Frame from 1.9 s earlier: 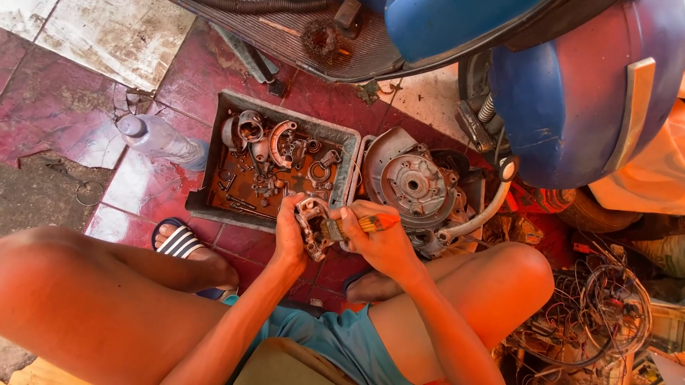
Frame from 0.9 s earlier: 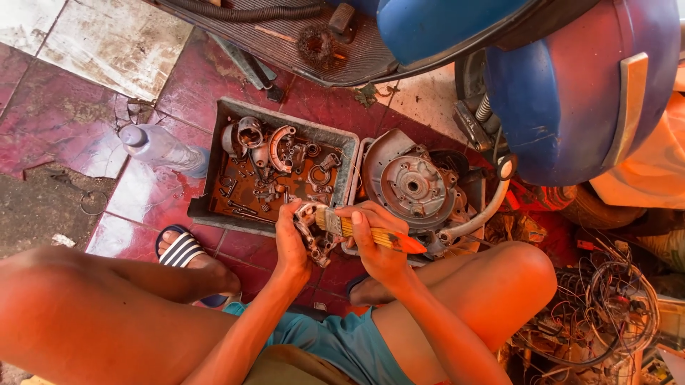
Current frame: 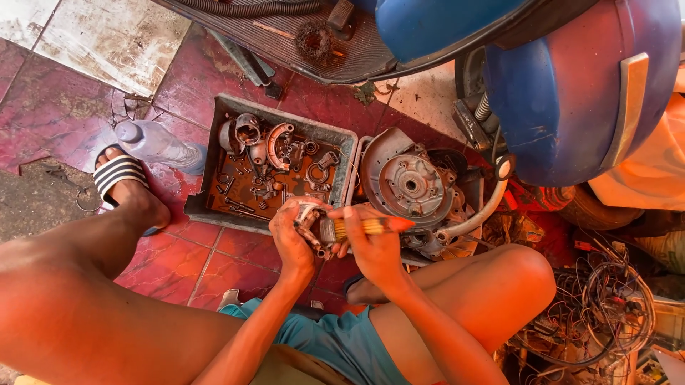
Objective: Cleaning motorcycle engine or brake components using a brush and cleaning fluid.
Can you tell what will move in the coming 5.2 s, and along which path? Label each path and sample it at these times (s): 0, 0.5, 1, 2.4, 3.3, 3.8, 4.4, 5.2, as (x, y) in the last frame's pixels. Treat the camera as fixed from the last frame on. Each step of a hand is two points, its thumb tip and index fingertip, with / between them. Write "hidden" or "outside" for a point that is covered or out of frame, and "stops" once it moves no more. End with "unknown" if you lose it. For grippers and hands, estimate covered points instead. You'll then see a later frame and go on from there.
paintbrush with yellow and orange handle: (364, 227) (340, 238) (334, 241) (341, 236) (347, 240) (348, 236) (352, 240) (356, 234)
left hand: (298, 203)/(319, 203) (286, 201)/(314, 204) (291, 195)/(316, 204) (287, 186)/(316, 197) (295, 191)/(321, 200) (300, 195)/(325, 200) (295, 196)/(321, 201) (294, 199)/(321, 206)
right hand: (345, 213)/(325, 215) (320, 215)/(310, 219) (308, 225)/(297, 224) (357, 237)/(347, 258) (362, 227)/(366, 264) (352, 216)/(345, 255) (360, 231)/(353, 264) (360, 213)/(362, 249)

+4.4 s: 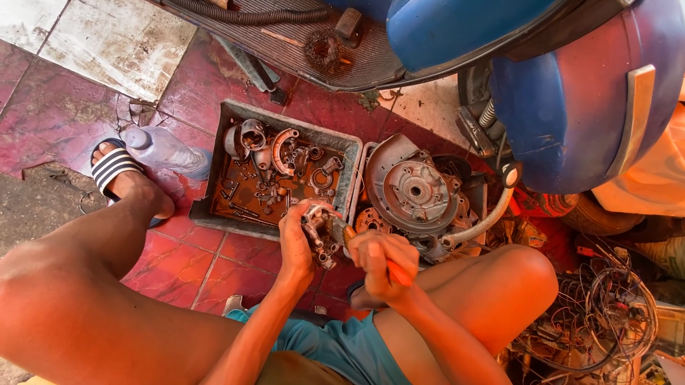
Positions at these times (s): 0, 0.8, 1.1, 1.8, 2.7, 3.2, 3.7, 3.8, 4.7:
paintbrush with yellow and orange handle: (364, 248) (367, 241) (368, 233) (370, 250) (361, 248) (368, 247) (363, 247) (355, 237) (360, 247)
right hand: (372, 239)/(364, 271) (371, 220)/(372, 257) (399, 204)/(395, 232) (379, 236)/(372, 271) (368, 241)/(362, 269) (374, 237)/(371, 268) (365, 228)/(357, 265) (354, 221)/(345, 241) (338, 227)/(332, 224)

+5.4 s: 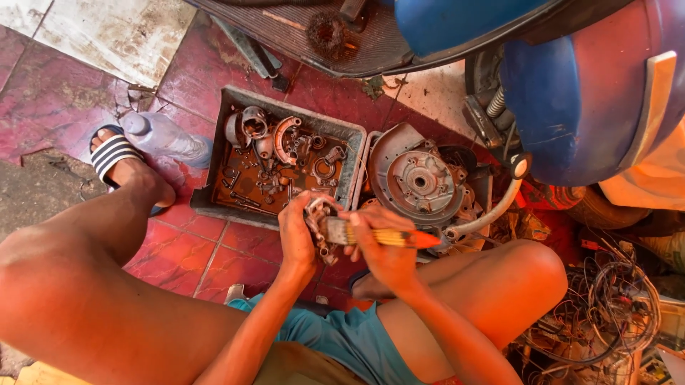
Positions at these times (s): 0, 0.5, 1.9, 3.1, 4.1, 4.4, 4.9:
small metal cylinder head: (323, 228) (326, 229) (346, 242) (324, 226) (316, 220) stops
paintbrush with yellow and orange handle: (377, 235) (373, 246) (383, 257) (370, 253) (368, 240) (369, 240) (375, 239)
left hand: (305, 192)/(332, 200) (317, 188)/(344, 201) (337, 212)/(359, 224) (306, 207)/(323, 198) (292, 203)/(311, 193) (295, 200)/(315, 194) (298, 194)/(320, 191)
right hand: (349, 215)/(340, 217) (344, 225)/(335, 225) (365, 233)/(355, 228) (350, 225)/(341, 217) stops

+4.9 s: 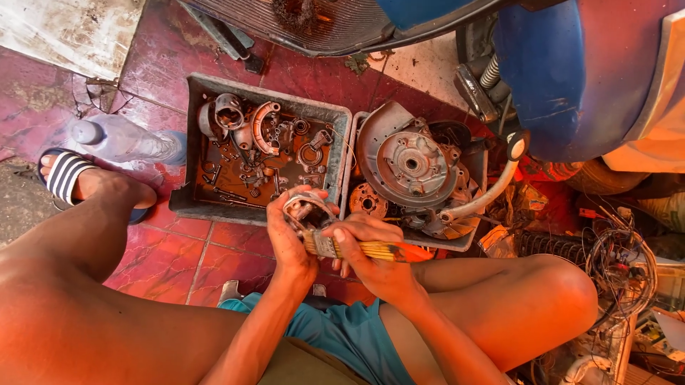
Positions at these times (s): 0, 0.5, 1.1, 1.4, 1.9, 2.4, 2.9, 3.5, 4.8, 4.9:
small metal cylinder head: (307, 218) (302, 215) (294, 216) (285, 217) (281, 218) (287, 217) (305, 224) (308, 217) (313, 228) (317, 225)
paintbrush with yellow and orange handle: (363, 248) (370, 250) (367, 254) (375, 255) (376, 257) (396, 239) (408, 229) (415, 228) (371, 248) (360, 254)
left hand: (281, 196)/(305, 189) (273, 193)/(298, 186) (273, 195)/(293, 190) (268, 200)/(283, 193) (261, 207)/(276, 197) (262, 204)/(286, 192) (274, 194)/(307, 191) (287, 184)/(315, 186) (283, 200)/(309, 193) (289, 197)/(318, 191)
right hand: (333, 235)/(322, 230) (343, 234)/(328, 234) (341, 233)/(329, 229) (358, 227)/(343, 222) (362, 229)/(343, 222) (379, 213)/(363, 210) (383, 202)/(364, 198) (409, 203)/(381, 197) (338, 233)/(332, 229) (333, 232)/(331, 229)

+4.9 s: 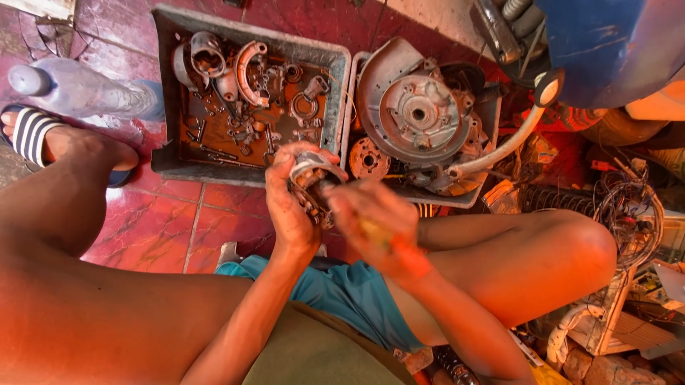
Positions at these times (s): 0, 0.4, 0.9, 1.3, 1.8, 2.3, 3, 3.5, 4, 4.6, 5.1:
small metal cylinder head: (316, 189) (316, 191) (320, 190) (323, 186) (317, 184) (327, 186) (321, 186) (325, 189) (328, 189) (332, 195) (333, 195)
paintbrush with yellow and orange handle: (366, 222) (367, 227) (365, 223) (369, 217) (385, 215) (368, 201) (378, 212) (385, 205) (392, 211) (384, 205) (378, 208)
left hand: (283, 158)/(316, 150) (286, 156)/(314, 154) (293, 152)/(320, 154) (298, 150)/(321, 151) (292, 148)/(318, 143) (300, 157)/(322, 154) (292, 155)/(315, 148) (296, 155)/(323, 151) (304, 154)/(329, 151) (305, 158)/(329, 159) (310, 163)/(333, 157)
right hand: (335, 198)/(333, 195) (329, 210)/(320, 205) (325, 202)/(317, 201) (338, 192)/(326, 186) (359, 191)/(348, 186) (337, 182)/(329, 178) (342, 183)/(337, 171) (355, 175)/(345, 173) (353, 182)/(350, 179) (355, 172)/(344, 169) (348, 178)/(338, 174)

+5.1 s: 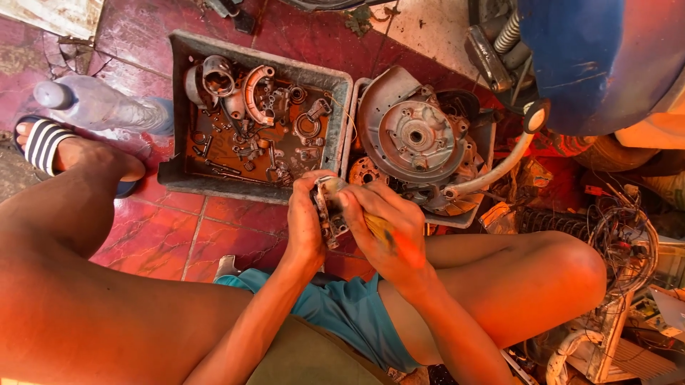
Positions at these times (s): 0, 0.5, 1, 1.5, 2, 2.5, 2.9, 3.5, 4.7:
paintbrush with yellow and orange handle: (371, 222) (384, 225) (381, 229) (381, 225) (383, 224) (375, 229) (383, 229) (383, 225) (389, 223)
right hand: (344, 193)/(335, 190) (356, 192)/(346, 191) (347, 202)/(338, 198) (347, 197)/(338, 193) (350, 196)/(337, 198) (340, 205)/(327, 203) (349, 204)/(336, 202) (350, 196)/(338, 195) (354, 198)/(341, 202)

